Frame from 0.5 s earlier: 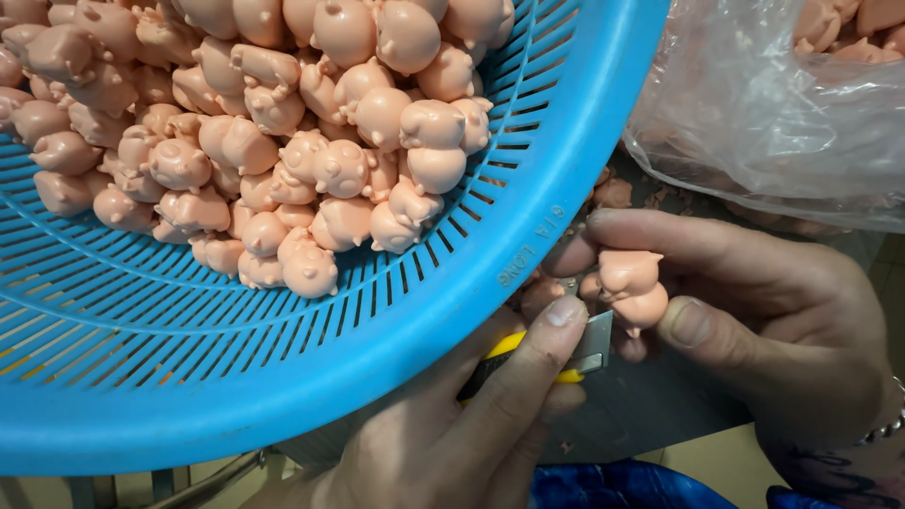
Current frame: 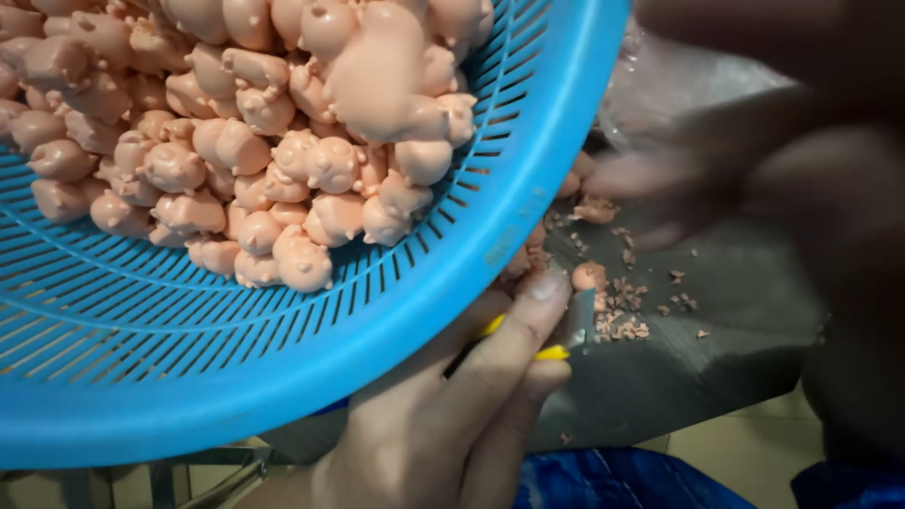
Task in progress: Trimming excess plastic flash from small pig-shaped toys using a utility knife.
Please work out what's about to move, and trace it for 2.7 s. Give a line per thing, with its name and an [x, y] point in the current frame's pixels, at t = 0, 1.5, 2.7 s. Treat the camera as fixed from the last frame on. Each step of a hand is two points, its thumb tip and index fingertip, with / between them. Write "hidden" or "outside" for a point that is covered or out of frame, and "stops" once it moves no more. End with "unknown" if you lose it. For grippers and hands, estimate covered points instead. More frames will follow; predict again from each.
yellow utility knife: [537, 339] [574, 343] [573, 346]
left hand: [550, 367]/[564, 298] [589, 379]/[603, 305] [586, 381]/[598, 308]

